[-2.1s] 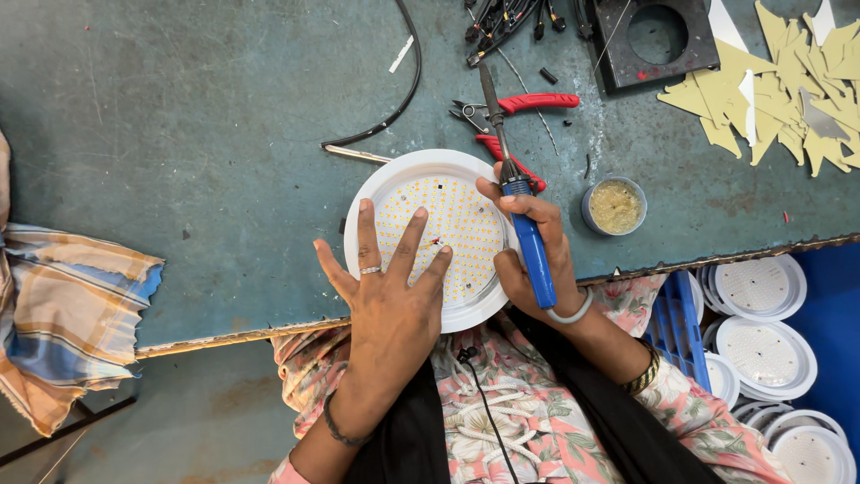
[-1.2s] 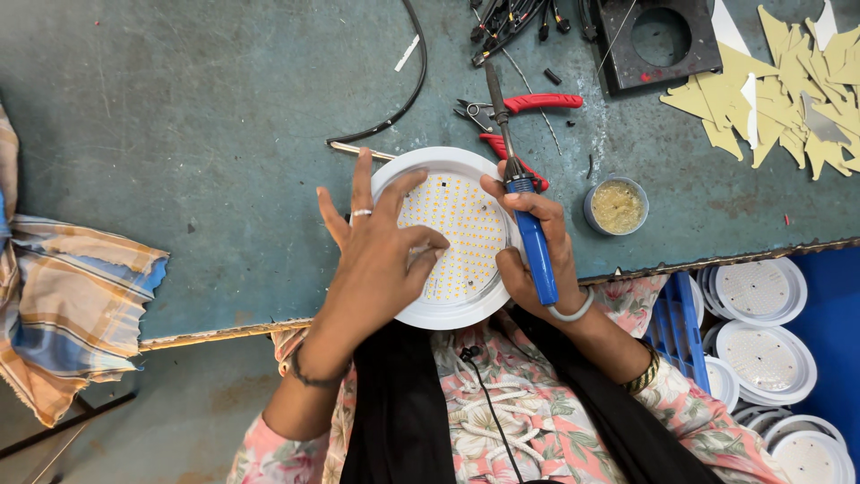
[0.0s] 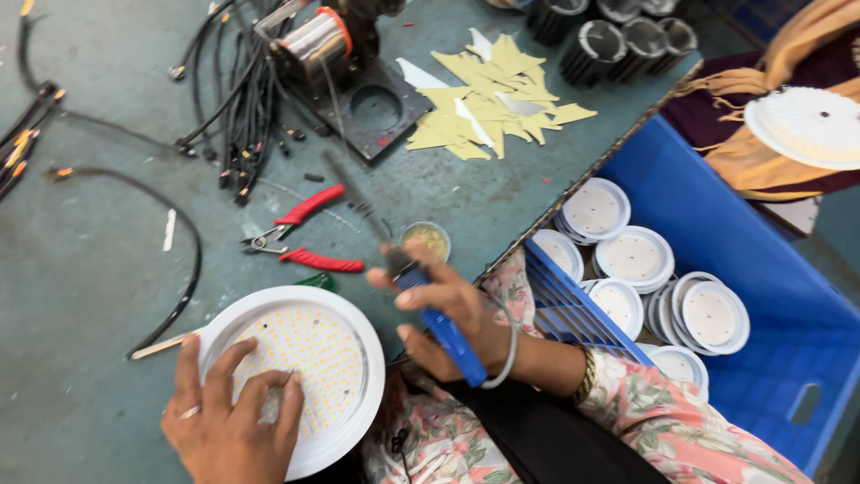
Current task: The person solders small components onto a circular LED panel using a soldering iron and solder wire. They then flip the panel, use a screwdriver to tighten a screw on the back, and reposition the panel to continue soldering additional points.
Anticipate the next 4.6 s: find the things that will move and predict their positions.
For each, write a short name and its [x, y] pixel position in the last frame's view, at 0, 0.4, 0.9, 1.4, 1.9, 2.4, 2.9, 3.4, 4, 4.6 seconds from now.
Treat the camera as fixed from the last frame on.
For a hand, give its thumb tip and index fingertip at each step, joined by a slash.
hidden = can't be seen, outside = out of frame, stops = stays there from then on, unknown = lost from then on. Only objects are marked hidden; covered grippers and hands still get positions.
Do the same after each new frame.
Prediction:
round white LED panel: [288, 379] [282, 376] [298, 374] [310, 362] [314, 357] stops
blue-handled soldering iron: [410, 280] [503, 211] [476, 208] [416, 244] [353, 288] [353, 295] [352, 301] [355, 300] [421, 244] [494, 183]
small cup of yellow flux: [426, 243] [426, 243] [426, 243] [382, 311] [334, 347] [333, 353] [331, 360] [331, 360] [368, 303] [441, 229]
left hand: [291, 377]/[282, 381] [288, 389]/[279, 382] [295, 385]/[289, 380] [305, 381]/[300, 375] [306, 373]/[302, 367] [307, 373]/[302, 367] [307, 372]/[302, 368] [307, 371]/[302, 367] [310, 369]/[301, 370] [307, 376]/[300, 374]
right hand: [404, 325]/[405, 295] [458, 273]/[491, 210] [438, 285]/[464, 218] [399, 339]/[407, 273] [358, 367]/[343, 327] [359, 368]/[344, 341] [363, 374]/[342, 347] [362, 373]/[345, 343] [392, 321]/[412, 273] [449, 253]/[486, 201]

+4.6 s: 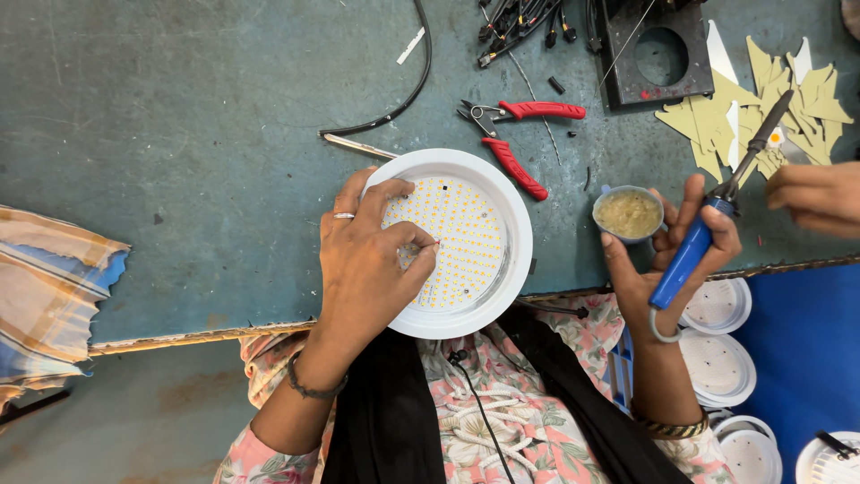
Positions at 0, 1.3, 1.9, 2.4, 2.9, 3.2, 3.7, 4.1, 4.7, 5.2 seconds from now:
round white LED panel: [445, 243] [451, 243] [451, 242] [449, 241] [435, 253] [419, 255] [419, 233] [430, 246] stops
blue-handled soldering iron: [719, 208] [587, 298] [607, 295] [583, 252] [550, 175] [503, 149] [506, 211] [517, 211] stops
left hand: [427, 254]/[424, 248] [433, 251]/[428, 247] [434, 250]/[428, 248] [433, 251]/[426, 247] [401, 297]/[378, 247] [383, 201]/[375, 160] [345, 256]/[336, 228] [423, 257]/[425, 242] [419, 258]/[411, 253] [428, 252]/[417, 238]
right hand: [603, 241]/[698, 220] [551, 283]/[558, 273] [568, 273]/[576, 265] [565, 286]/[572, 254] [511, 239]/[524, 197] [480, 207]/[493, 166] [472, 266]/[492, 233] [491, 268]/[505, 231] [488, 273]/[500, 240] [489, 272]/[500, 242]

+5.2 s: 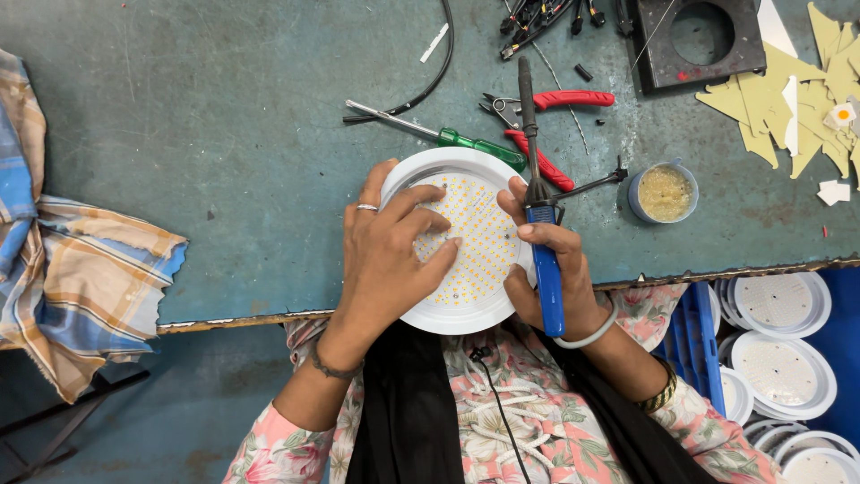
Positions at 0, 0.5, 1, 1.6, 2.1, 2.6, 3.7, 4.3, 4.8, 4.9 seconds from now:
blue-handled soldering iron: [540, 208] [539, 211] [535, 210] [535, 212] [538, 213] [538, 214] [558, 227] [640, 299] [600, 294] [600, 294]
left hand: [452, 244]/[442, 231] [443, 243]/[441, 236] [452, 262]/[452, 253] [452, 246]/[439, 242] [442, 251]/[441, 249] [443, 251]/[442, 250] [445, 249]/[438, 249] [448, 246]/[443, 246] stops
right hand: [515, 265]/[523, 234] [515, 268]/[522, 238] [516, 263]/[517, 236] [517, 266]/[516, 238] [515, 266]/[521, 238] [515, 266]/[521, 238] [525, 270]/[544, 242] [613, 290]/[616, 264] [558, 281]/[556, 265] [554, 282]/[554, 265]

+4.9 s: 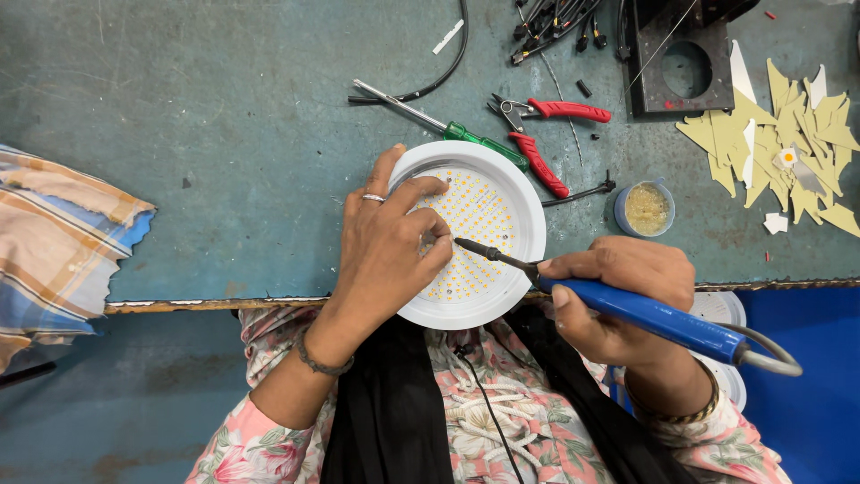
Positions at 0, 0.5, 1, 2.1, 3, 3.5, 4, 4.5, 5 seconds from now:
round white LED panel: [461, 235] [461, 235] [460, 235] [452, 238] [418, 218] outside outside outside outside
blue-handled soldering iron: [598, 296] [582, 296] [591, 294] outside hidden hidden hidden outside outside
left hand: [442, 238]/[437, 239] [442, 238]/[435, 240] [442, 239]/[435, 240] [433, 243]/[426, 237] [328, 180]/[322, 154] outside unknown
right hand: [554, 281]/[555, 265] [536, 288]/[532, 271] [541, 283]/[540, 267] outside [744, 193]/[743, 171] [512, 307]/[502, 288] [482, 272]/[478, 263] [478, 273]/[475, 263] [476, 276]/[472, 269]

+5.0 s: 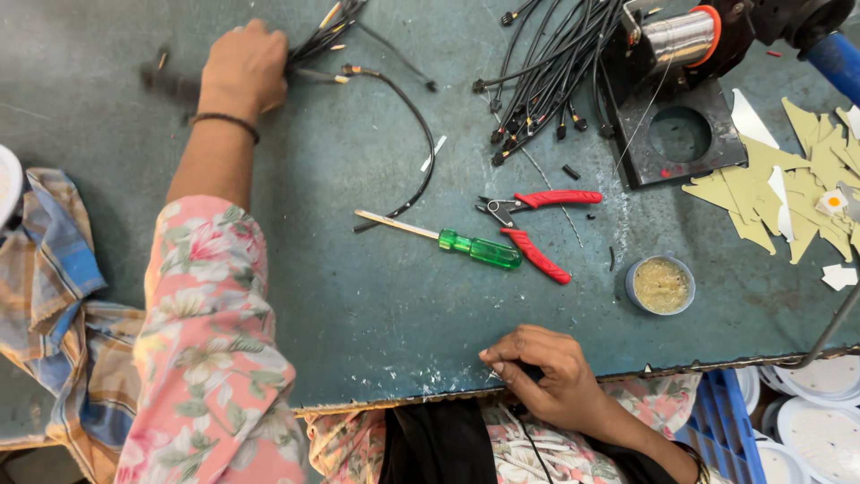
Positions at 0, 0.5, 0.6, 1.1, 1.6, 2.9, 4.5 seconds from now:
bundle of black cables: [255, 67] outside outside [300, 37] outside outside hidden
left hand: [273, 69]/[275, 57] [156, 34]/[146, 32] outside [328, 2]/[303, 3] outside [692, 437]/[732, 406] [397, 334]/[383, 306]
right hand: [496, 364]/[490, 357] [498, 369]/[490, 365] [498, 371]/[491, 366] [496, 370]/[489, 365] [494, 362]/[485, 353] outside outside

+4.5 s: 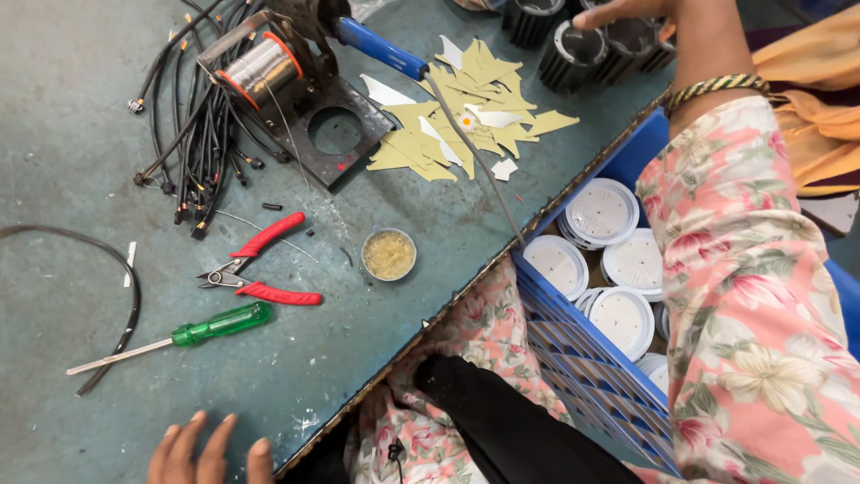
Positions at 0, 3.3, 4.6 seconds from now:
black finned cylindrical housings: [580, 54] [25, 307] hidden
left hand: [256, 437]/[223, 423] [292, 425]/[261, 417] [325, 391]/[275, 369]
right hand: [585, 23]/outside [218, 159]/[140, 184] [653, 20]/outside

